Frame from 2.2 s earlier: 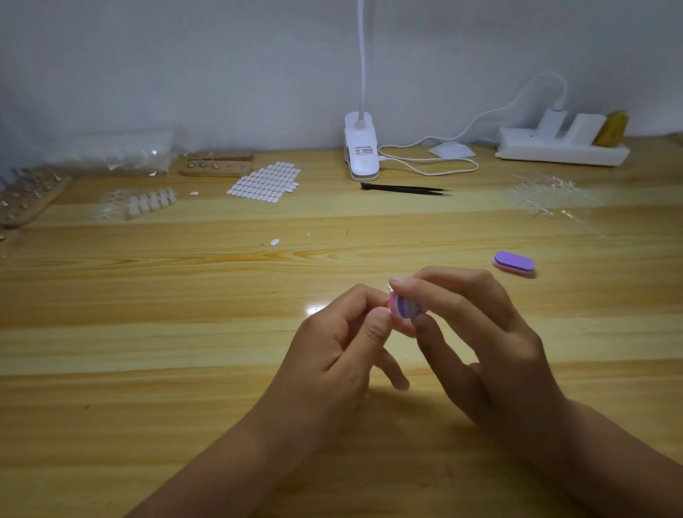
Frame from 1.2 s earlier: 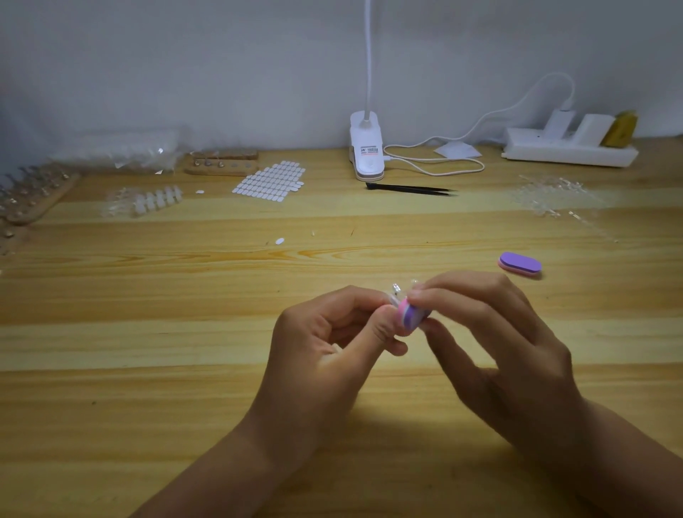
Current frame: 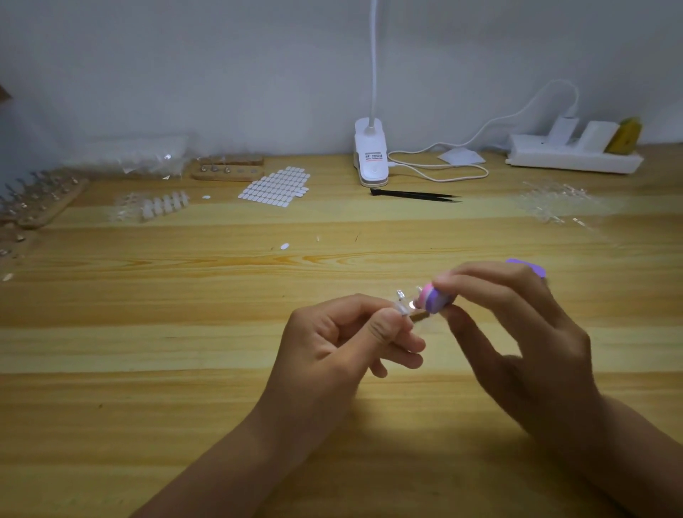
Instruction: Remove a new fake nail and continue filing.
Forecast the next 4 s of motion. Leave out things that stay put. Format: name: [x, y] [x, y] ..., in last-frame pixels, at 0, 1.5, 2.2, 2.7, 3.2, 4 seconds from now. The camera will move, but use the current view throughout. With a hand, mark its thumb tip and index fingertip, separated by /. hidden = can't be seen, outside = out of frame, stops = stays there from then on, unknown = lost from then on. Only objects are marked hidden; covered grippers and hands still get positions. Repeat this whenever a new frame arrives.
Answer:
pink and purple nail buffer block: [434, 298] [439, 297] [431, 323] [425, 341] [424, 357] [436, 313]
fake nail on metal peg: [402, 310] [403, 311] [400, 320] [404, 332] [405, 333] [418, 340]
left hand: [393, 310]/[411, 330] [396, 310]/[406, 351] [402, 319]/[408, 361] [407, 330]/[413, 373] [409, 333]/[404, 378] [414, 336]/[412, 373]
right hand: [449, 303]/[440, 277] [449, 300]/[441, 273] [451, 320]/[433, 292] [441, 330]/[430, 297] [442, 340]/[427, 310] [452, 313]/[435, 285]

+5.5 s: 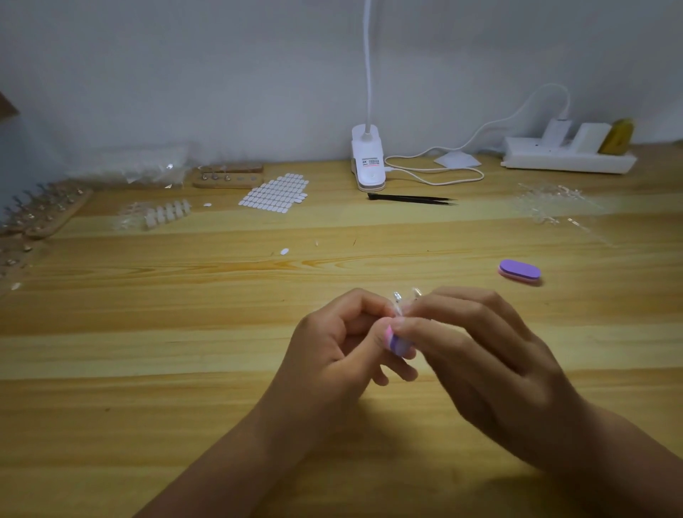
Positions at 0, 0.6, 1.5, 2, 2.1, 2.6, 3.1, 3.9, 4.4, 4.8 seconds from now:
pink and purple nail buffer block: [398, 341] [398, 342] [412, 313] [410, 316] [414, 311] [402, 328] [409, 319] [417, 311] [413, 323] [428, 297]
fake nail on metal peg: [397, 311] [397, 316] [396, 323] [396, 324] [399, 323] [377, 316] [391, 324] [389, 323] [380, 320] [396, 316]
left hand: [394, 322]/[402, 325] [398, 329]/[403, 329] [390, 325]/[398, 321] [389, 323]/[397, 315] [391, 323]/[399, 317] [388, 319]/[380, 311] [392, 329]/[372, 328] [389, 326]/[370, 331] [388, 324]/[362, 328] [392, 312]/[368, 310]
right hand: [427, 330]/[403, 307] [425, 334]/[403, 307] [439, 313]/[418, 279] [437, 313]/[415, 283] [439, 309]/[418, 279] [429, 323]/[406, 296] [435, 315]/[415, 284] [442, 317]/[421, 284] [435, 326]/[415, 289] [437, 304]/[429, 273]

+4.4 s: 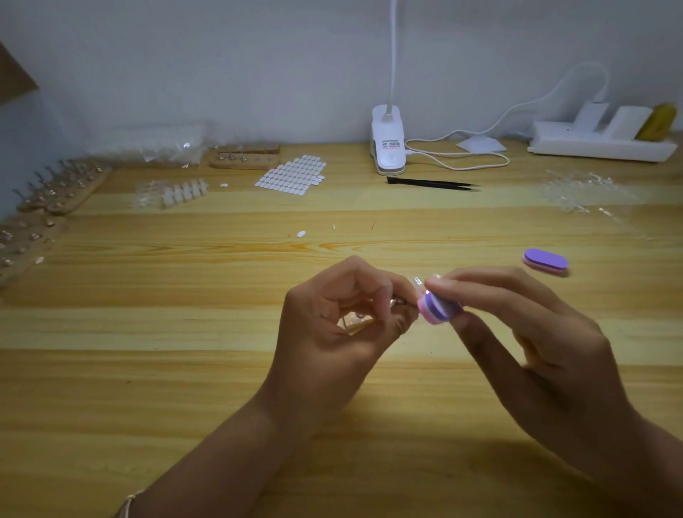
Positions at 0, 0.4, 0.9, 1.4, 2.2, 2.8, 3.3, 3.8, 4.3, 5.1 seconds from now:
pink and purple nail buffer block: [438, 308] [453, 282] [447, 302] [452, 292] [442, 298] [438, 300] [429, 311] [438, 304] [439, 300] [460, 285]
fake nail on metal peg: [403, 303] [421, 299] [421, 295] [417, 300] [422, 305] [421, 311] [421, 311] [421, 310] [420, 310] [419, 298]
left hand: [410, 308]/[385, 310] [417, 295]/[392, 292] [419, 299]/[428, 301] [408, 307]/[423, 326] [421, 308]/[431, 319] [414, 311]/[422, 310] [411, 308]/[420, 304] [412, 308]/[421, 303] [412, 309]/[424, 300] [412, 303]/[416, 318]
right hand: [461, 312]/[441, 273] [461, 290]/[455, 258] [466, 306]/[451, 276] [470, 297]/[448, 269] [469, 301]/[451, 266] [463, 299]/[441, 269] [460, 304]/[436, 277] [463, 304]/[445, 273] [467, 298]/[444, 270] [474, 290]/[457, 258]

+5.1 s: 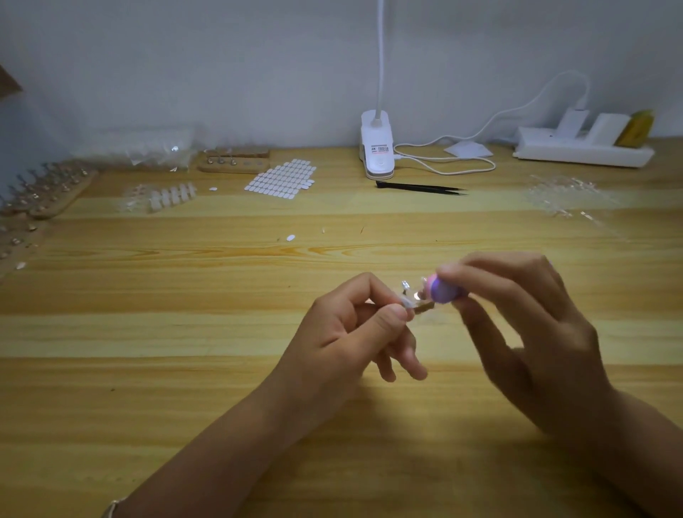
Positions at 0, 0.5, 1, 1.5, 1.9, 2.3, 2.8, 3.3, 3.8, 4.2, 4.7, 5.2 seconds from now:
pink and purple nail buffer block: [445, 288] [423, 329] [439, 303] [423, 331] [435, 312] [443, 304] [423, 328] [427, 293] [430, 285] [441, 275] [429, 285] [425, 307]
fake nail on metal peg: [406, 301] [411, 306] [417, 310] [414, 317] [413, 315] [410, 318] [409, 311] [370, 284] [369, 306] [369, 313] [366, 323] [366, 323]
fake nail on metal peg: hidden hidden hidden hidden [390, 301] [390, 301] [390, 301] [390, 301] [390, 301] [390, 301] [393, 321] [415, 289]
wooden nail stand with metal pegs: [417, 302] [417, 302] [417, 302] [417, 302] [417, 302] [417, 302] [417, 302] [417, 302] [417, 302] [389, 317] [391, 325] [384, 325]
left hand: [399, 306]/[403, 321] [410, 320]/[411, 336] [402, 312]/[411, 338] [402, 312]/[410, 346] [406, 314]/[406, 350] [408, 315]/[402, 347] [403, 307]/[411, 342] [363, 279]/[375, 286] [370, 309]/[378, 302] [376, 319]/[382, 304] [380, 320]/[390, 319] [408, 305]/[417, 270]
right hand: [460, 293]/[442, 261] [442, 318]/[427, 290] [453, 304]/[443, 275] [441, 314]/[424, 296] [448, 307]/[431, 285] [456, 300]/[440, 276] [443, 316]/[423, 299] [445, 295]/[425, 278] [445, 290]/[428, 270] [450, 286]/[439, 267] [442, 295]/[428, 276] [440, 312]/[425, 275]

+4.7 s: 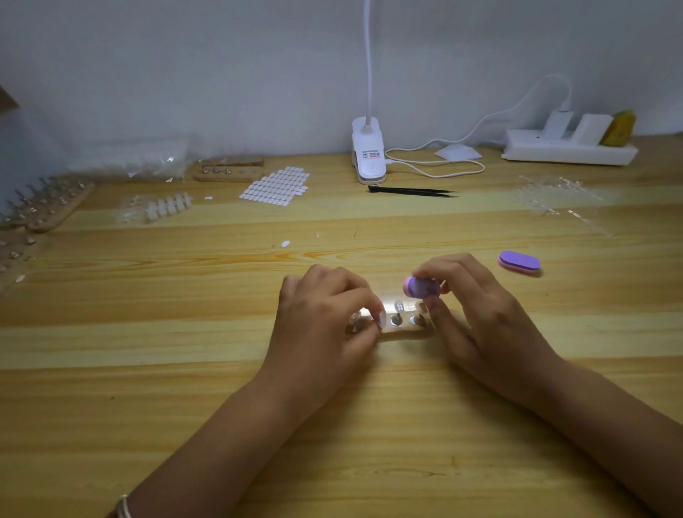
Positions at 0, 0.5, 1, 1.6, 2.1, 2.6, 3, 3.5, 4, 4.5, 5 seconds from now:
pink and purple nail buffer block: [420, 286] [414, 306] [413, 308] [425, 287] [426, 291] [415, 300] [423, 295] [426, 294] [427, 289] [424, 299] [421, 295]
fake nail on metal peg: [381, 320] [394, 288] [402, 288] [409, 305] [404, 310] [404, 317] [403, 303] [411, 295] [401, 280] [409, 290] [400, 314]
left hand: [374, 321]/[382, 320] [398, 305]/[405, 271] [410, 319]/[412, 266] [412, 314]/[417, 277] [409, 318]/[414, 279] [417, 320]/[417, 274] [419, 320]/[415, 274] [415, 321]/[419, 282] [400, 313]/[413, 291] [412, 312]/[426, 295] [410, 332]/[420, 290]
right hand: [433, 295]/[419, 277] [429, 311]/[413, 275] [427, 314]/[414, 279] [441, 293]/[430, 263] [441, 290]/[427, 264] [430, 306]/[430, 273] [433, 305]/[434, 274] [433, 307]/[443, 268] [432, 301]/[434, 272] [423, 310]/[432, 277] [437, 301]/[420, 273]

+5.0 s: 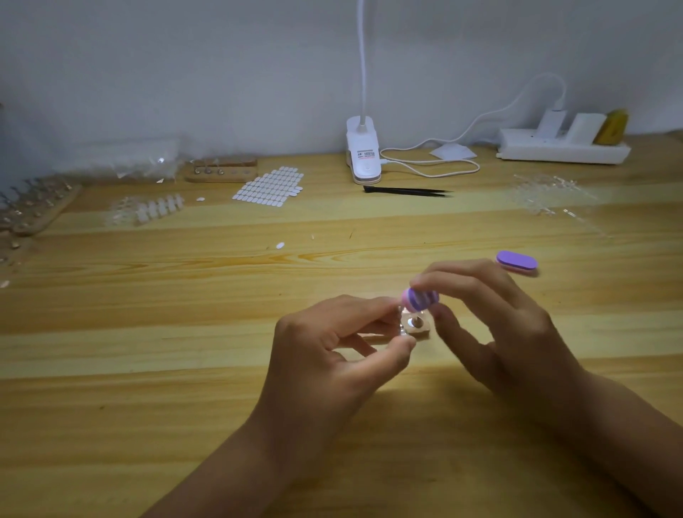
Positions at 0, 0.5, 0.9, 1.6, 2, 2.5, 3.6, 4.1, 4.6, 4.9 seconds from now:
pink and purple nail buffer block: [419, 298] [401, 318] [386, 330] [423, 298] [416, 305] [411, 305] [401, 323] [429, 290] [429, 297] [430, 302]
fake nail on metal peg: [402, 323] [400, 338] [403, 333] [409, 322] [410, 325] [399, 325] hidden [403, 319] [408, 320] [413, 321]
left hand: [409, 336]/[419, 293] [410, 347]/[410, 319] [412, 354]/[400, 335] [418, 334]/[420, 287] [416, 335]/[421, 291] [404, 334]/[413, 296] [404, 327]/[406, 295] [400, 331]/[405, 291] [410, 331]/[414, 280] [417, 331]/[422, 287]
right hand: [436, 304]/[418, 275] [422, 312]/[398, 295] [418, 324]/[388, 311] [437, 300]/[426, 278] [433, 303]/[416, 283] [434, 301]/[408, 285] [427, 317]/[401, 304] [446, 293]/[430, 267] [445, 302]/[431, 270] [442, 306]/[432, 274]

